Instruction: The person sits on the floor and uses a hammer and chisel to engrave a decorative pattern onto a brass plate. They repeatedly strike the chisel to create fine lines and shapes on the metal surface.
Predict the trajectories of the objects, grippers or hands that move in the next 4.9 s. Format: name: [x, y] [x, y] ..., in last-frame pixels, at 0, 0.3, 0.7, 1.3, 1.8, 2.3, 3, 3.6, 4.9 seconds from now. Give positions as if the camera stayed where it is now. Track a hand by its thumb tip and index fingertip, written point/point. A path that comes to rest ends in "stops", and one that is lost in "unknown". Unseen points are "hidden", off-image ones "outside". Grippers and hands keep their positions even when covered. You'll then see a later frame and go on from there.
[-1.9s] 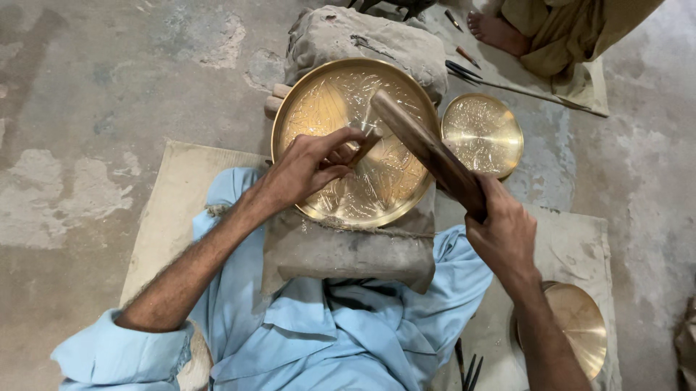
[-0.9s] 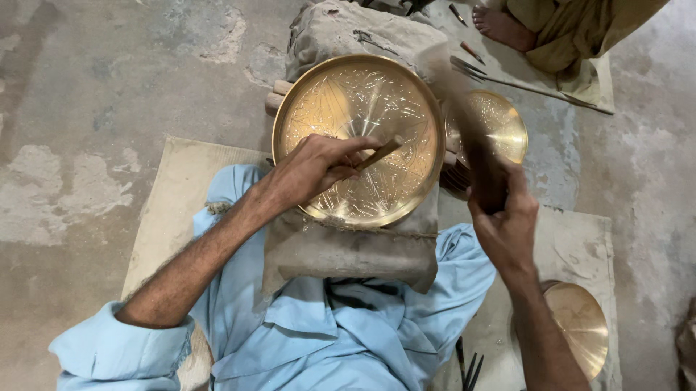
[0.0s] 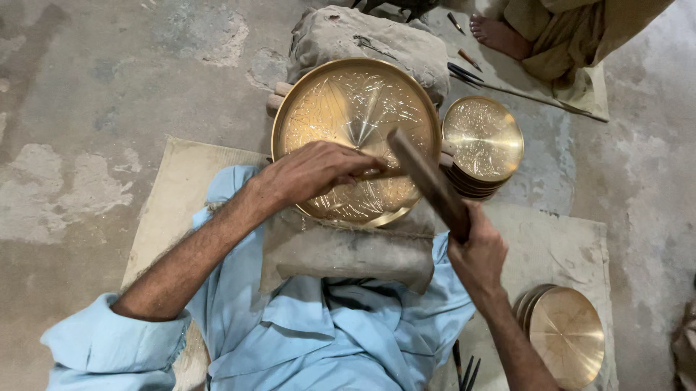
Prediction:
wooden mallet stick: [432, 187] [469, 165] [454, 139] [460, 143] [450, 144] [447, 160] [461, 166] [492, 127] [453, 185]
small metal chisel: [378, 174] [364, 143] [363, 140] [368, 142] [371, 151] [378, 162] [370, 151] stops
left hand: [358, 181]/[388, 162] [352, 164]/[368, 130] [352, 165]/[364, 129] [355, 167]/[368, 133] [352, 175]/[372, 138] [354, 181]/[382, 150] [351, 175]/[367, 138] stops
right hand: [454, 231]/[462, 203] [458, 214]/[481, 185] [477, 189]/[490, 144] [481, 175]/[472, 127] [481, 188]/[481, 142] [466, 202]/[477, 170] [483, 199]/[481, 166] [484, 182]/[508, 144] [465, 225]/[476, 192]

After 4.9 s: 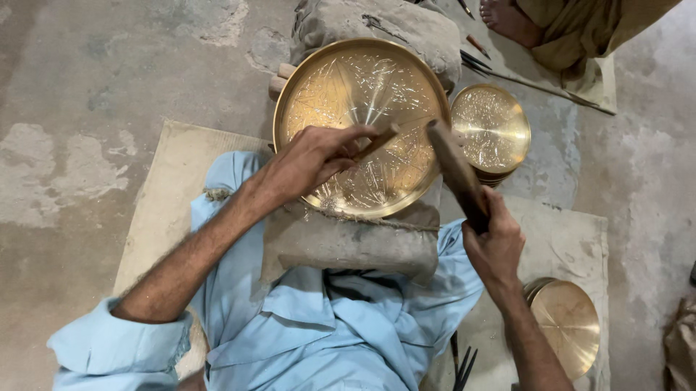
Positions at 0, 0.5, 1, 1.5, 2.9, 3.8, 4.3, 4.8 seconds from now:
wooden mallet stick: [460, 179] [487, 132] [468, 141] [467, 155] [479, 160] [488, 178] [484, 129] [464, 123]
small metal chisel: [374, 144] [368, 138] [374, 139] [381, 146] [371, 140] [378, 161] [356, 134] [359, 135]
left hand: [356, 167]/[379, 132] [354, 160]/[369, 123] [356, 164]/[374, 124] [354, 169]/[382, 135] [354, 165]/[370, 127] [353, 175]/[386, 149] [346, 159]/[356, 118] [349, 160]/[358, 124]
right hand: [470, 220]/[484, 188] [494, 188]/[512, 136] [485, 188]/[489, 135] [478, 196]/[485, 147] [500, 185]/[495, 146] [474, 206]/[491, 180] [501, 174]/[514, 126] [500, 156]/[483, 99]

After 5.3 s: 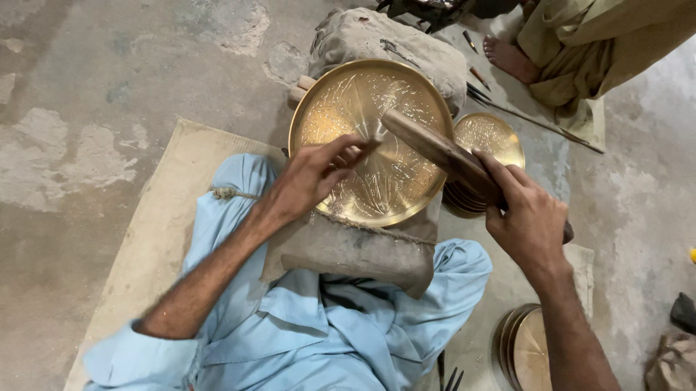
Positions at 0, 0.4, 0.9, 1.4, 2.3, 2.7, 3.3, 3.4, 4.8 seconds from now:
wooden mallet stick: [472, 174] [471, 163] [481, 159] [485, 125] [451, 84] [479, 127] [482, 135] [486, 146] [446, 80]
small metal chisel: [364, 151] [342, 127] [360, 132] [360, 135] [344, 131] [355, 134] [352, 136] [357, 132] [341, 138]
left hand: [353, 168]/[366, 140] [350, 156]/[339, 109] [356, 158]/[360, 126] [352, 158]/[360, 126] [351, 155]/[344, 127] [355, 159]/[353, 127] [352, 158]/[353, 122] [354, 160]/[354, 123] [353, 159]/[339, 132]
right hand: [494, 207]/[483, 156] [489, 201]/[491, 149] [498, 187]/[489, 138] [504, 164]/[498, 105] [489, 127]/[485, 69] [492, 152]/[472, 99] [508, 165]/[492, 111] [508, 167]/[488, 118] [477, 126]/[475, 68]

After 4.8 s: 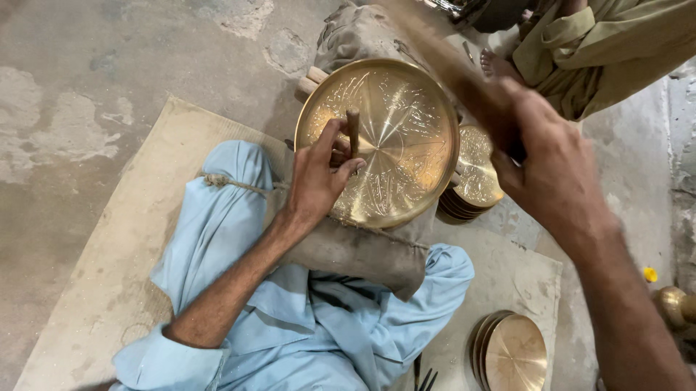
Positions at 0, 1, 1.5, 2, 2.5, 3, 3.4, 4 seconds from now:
wooden mallet stick: [474, 91] [499, 146] [495, 136] [489, 133] [493, 152] [499, 110] [492, 141] [488, 123]
small metal chisel: [353, 136] [376, 143] [365, 136] [357, 140] [372, 142] [375, 141] [369, 140] [354, 145]
left hand: [363, 159]/[352, 130] [364, 162]/[380, 128] [362, 159]/[365, 125] [364, 161]/[356, 127] [365, 163]/[371, 129] [363, 166]/[376, 128] [363, 163]/[369, 128] [363, 167]/[353, 133]
right hand: [498, 141]/[507, 84] [522, 168]/[508, 122] [507, 155]/[495, 110] [505, 145]/[486, 107] [511, 175]/[500, 127] [516, 159]/[530, 113] [513, 168]/[499, 118] [509, 138]/[490, 95]

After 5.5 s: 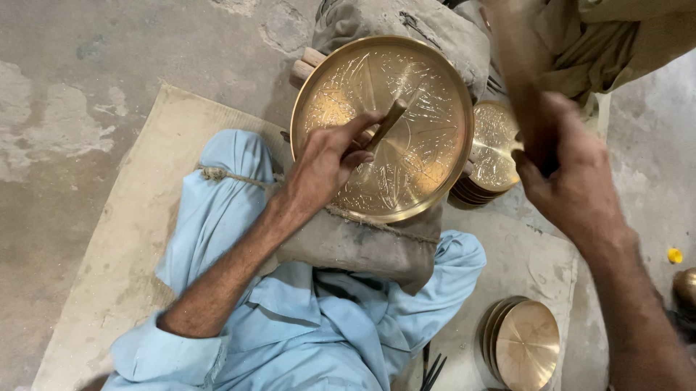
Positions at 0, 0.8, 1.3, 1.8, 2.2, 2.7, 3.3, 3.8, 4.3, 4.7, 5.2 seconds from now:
wooden mallet stick: [524, 85] [495, 106] [508, 107] [511, 131] [515, 92] [497, 93] [516, 73] [507, 135] [515, 147] [533, 88] [506, 115]
small metal chisel: [384, 127] [364, 131] [381, 136] [383, 135] [378, 129] [369, 132] [359, 134] [375, 137] [388, 140] [384, 137] [380, 135]
left hand: [369, 152]/[383, 113] [367, 156]/[364, 119] [368, 162]/[381, 122] [370, 158]/[387, 118] [367, 156]/[376, 117] [367, 160]/[367, 118] [367, 159]/[357, 120] [366, 164]/[375, 123] [373, 163]/[390, 122] [369, 163]/[384, 126] [370, 162]/[377, 123]
right hand: [522, 157]/[544, 98] [524, 147]/[521, 90] [520, 159]/[533, 114] [533, 156]/[532, 110] [523, 152]/[542, 94] [524, 131]/[536, 73] [512, 133]/[532, 66] [537, 168]/[525, 109] [538, 165]/[525, 120] [518, 156]/[547, 98] [539, 143]/[536, 92]

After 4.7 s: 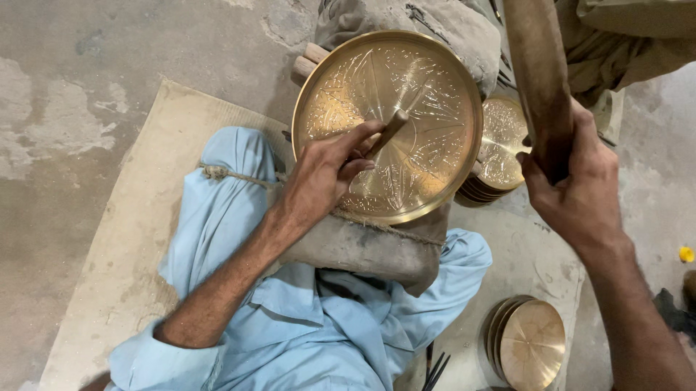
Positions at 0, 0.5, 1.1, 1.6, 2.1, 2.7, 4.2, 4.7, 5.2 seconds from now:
wooden mallet stick: [543, 85] [513, 113] [505, 77] [533, 94] [542, 92] [517, 140] [521, 185] [451, 302] [428, 299]
small metal chisel: [385, 136] [381, 134] [364, 133] [379, 135] [384, 138] [367, 141] [344, 139] [240, 203] [280, 212]
left hand: [369, 163]/[385, 124] [370, 161]/[378, 121] [367, 161]/[364, 122] [370, 165]/[378, 122] [368, 167]/[383, 126] [368, 166]/[366, 125] [354, 157]/[360, 117] [266, 210]/[257, 194] [306, 225]/[289, 224]
right hand: [524, 155]/[557, 95] [547, 142]/[545, 89] [515, 150]/[534, 83] [525, 164]/[554, 107] [533, 161]/[561, 101] [542, 163]/[517, 113] [544, 209]/[539, 168] [433, 316]/[448, 294] [414, 313]/[430, 295]

